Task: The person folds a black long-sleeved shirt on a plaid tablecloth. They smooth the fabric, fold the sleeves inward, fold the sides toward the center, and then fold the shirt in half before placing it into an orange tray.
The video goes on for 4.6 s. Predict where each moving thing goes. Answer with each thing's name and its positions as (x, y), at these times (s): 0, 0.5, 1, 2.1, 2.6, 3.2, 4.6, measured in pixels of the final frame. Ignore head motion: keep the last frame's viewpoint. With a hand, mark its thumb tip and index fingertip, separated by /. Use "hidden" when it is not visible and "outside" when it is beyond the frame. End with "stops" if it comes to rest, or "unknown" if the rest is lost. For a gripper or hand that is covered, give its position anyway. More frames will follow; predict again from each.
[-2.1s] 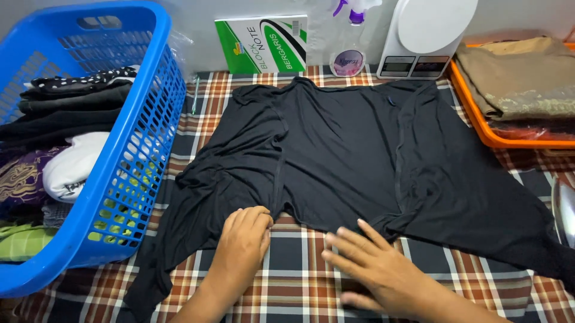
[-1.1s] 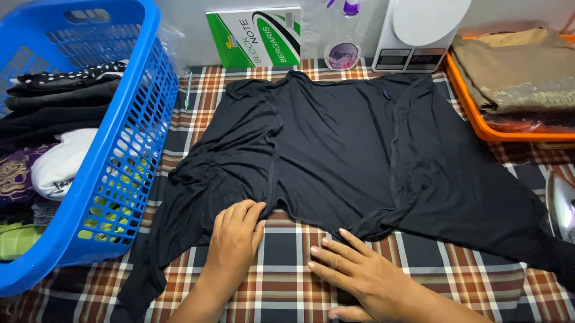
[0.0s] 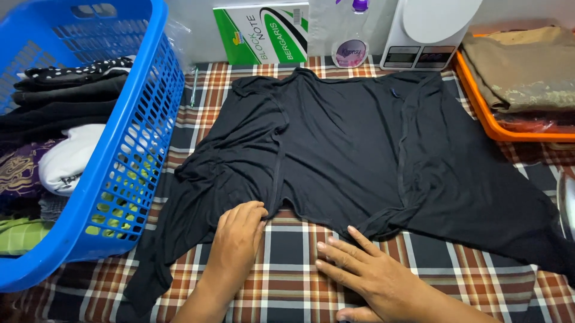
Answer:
left hand: (261, 223)/(267, 215) (264, 225)/(269, 217) (225, 231)/(180, 197) (239, 139)/(211, 131) (243, 97)/(238, 88) (239, 76)/(228, 82) (354, 259)/(351, 225)
right hand: (335, 316)/(315, 263) (303, 257)/(294, 215) (287, 212)/(282, 211) (304, 182)/(310, 181) (347, 80)/(350, 80) (426, 78)/(446, 75) (411, 215)/(392, 192)

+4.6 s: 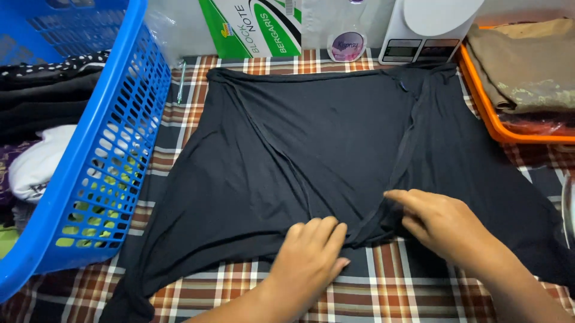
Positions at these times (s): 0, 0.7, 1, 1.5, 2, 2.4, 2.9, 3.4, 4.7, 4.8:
black long-sleeved shirt: (328, 160) (334, 161) (334, 162) (333, 164) (333, 164) (329, 166) (330, 165) (329, 161) (319, 170) (321, 170)
left hand: (345, 266)/(342, 231) (355, 266)/(361, 241) (356, 256)/(363, 236) (353, 253)/(369, 248) (361, 271)/(364, 267) (355, 286)/(352, 277) (340, 291)/(342, 262) (158, 299)/(137, 264) (169, 281)/(189, 253) (167, 279)/(200, 257)
right hand: (405, 220)/(386, 195) (405, 196)/(400, 177) (423, 129)/(407, 114) (424, 92)/(424, 83) (424, 86)/(425, 80) (363, 104)/(363, 107) (355, 108)/(353, 89) (286, 168)/(294, 163) (163, 300)/(168, 247) (207, 268)/(186, 247)

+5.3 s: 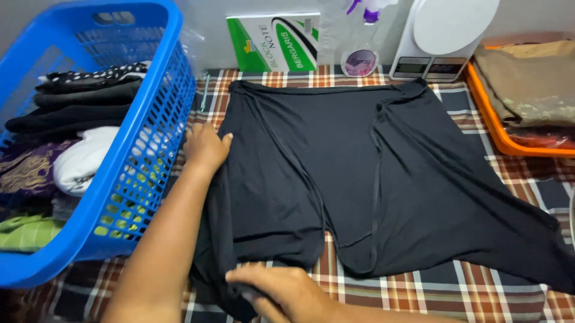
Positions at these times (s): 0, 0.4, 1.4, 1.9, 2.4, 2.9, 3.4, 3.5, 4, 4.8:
black long-sleeved shirt: (341, 175) (338, 175) (353, 170) (367, 174) (365, 177) (363, 179) (357, 177) (356, 174) (364, 177) (349, 181)
left hand: (230, 135)/(211, 129) (229, 107)/(222, 104) (268, 117)/(252, 123) (301, 102)/(291, 97) (278, 254)/(293, 233) (271, 151)/(257, 161) (265, 101)/(263, 91) (257, 101)/(255, 93) (308, 119)/(295, 98) (441, 286)/(449, 242)
right hand: (248, 293)/(230, 277) (268, 295)/(238, 284) (474, 198)/(456, 184) (484, 205)/(473, 190) (492, 206)/(486, 188) (479, 210)/(487, 193) (311, 129)/(312, 120) (320, 121)/(320, 110) (359, 162)/(362, 141) (573, 291)/outside

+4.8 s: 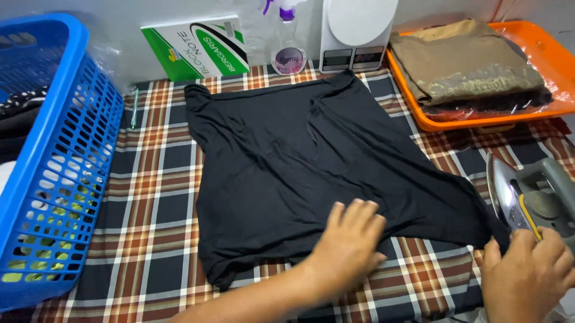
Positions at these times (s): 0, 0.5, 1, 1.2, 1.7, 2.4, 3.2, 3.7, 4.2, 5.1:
black long-sleeved shirt: (296, 175) (299, 174) (300, 176) (294, 174) (273, 175) (270, 174) (271, 170) (274, 209) (269, 201) (281, 171)
left hand: (381, 262)/(382, 220) (445, 244)/(441, 214) (403, 260)/(410, 215) (328, 238)/(334, 220) (214, 254)/(222, 241) (232, 292)/(219, 237) (205, 232)/(220, 225) outside/(216, 284) (182, 236)/(192, 219) (218, 136)/(211, 142)
right hand: (495, 245)/(517, 244) (495, 184)/(471, 204) (390, 141)/(384, 129) (372, 115)/(370, 108) (306, 142)/(297, 125) (327, 279)/(319, 234) (335, 222)/(316, 200) (368, 293)/(340, 270) (369, 223)/(353, 231) (339, 128)/(340, 126)

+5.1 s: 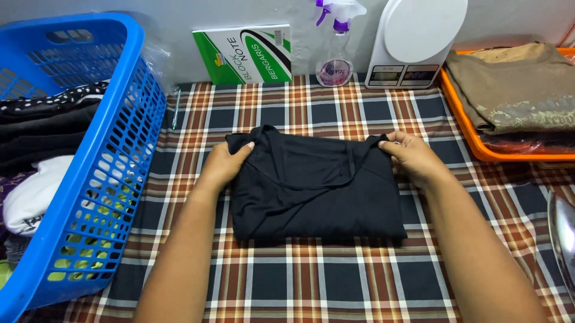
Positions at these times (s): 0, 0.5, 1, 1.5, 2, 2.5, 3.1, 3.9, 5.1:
black long-sleeved shirt: (316, 187) (319, 189) (316, 187) (316, 187) (316, 187) (319, 187) (315, 189) (376, 74) (331, 232)
left hand: (255, 145)/(247, 150) (254, 142)/(239, 121) (292, 168)/(274, 145) (254, 155)/(221, 148) (252, 154)/(233, 144) (331, 150)/(310, 130) (264, 158)/(245, 140) (284, 81)/(283, 72) (274, 218)/(285, 211)
right hand: (381, 147)/(382, 145) (375, 136)/(379, 123) (326, 179)/(335, 153) (384, 161)/(408, 154) (370, 171)/(386, 160) (369, 179)/(373, 165) (375, 151)/(366, 162) (475, 66)/(483, 27) (345, 319)/(344, 314)

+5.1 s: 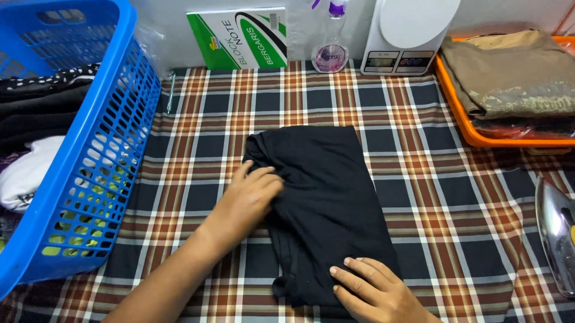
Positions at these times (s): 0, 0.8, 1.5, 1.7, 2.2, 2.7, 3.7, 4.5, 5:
black long-sleeved shirt: (325, 214) (324, 213) (324, 205) (323, 205) (318, 214) (318, 213) (320, 210) (309, 190) (310, 190)
left hand: (269, 200)/(281, 193) (291, 316)/(273, 316) (262, 136)/(251, 143) (267, 140)/(251, 138) outside/(314, 261) (272, 287)/(292, 248) (294, 265)/(324, 241) (259, 145)/(279, 173) (266, 202)/(279, 181)
right hand: (337, 295)/(336, 291) (335, 304)/(335, 289) (279, 282)/(290, 294) (275, 290)/(283, 291) (378, 308)/(362, 261) (404, 263)/(358, 242) (372, 249)/(354, 215) (346, 167)/(341, 160) (353, 169)/(355, 154)

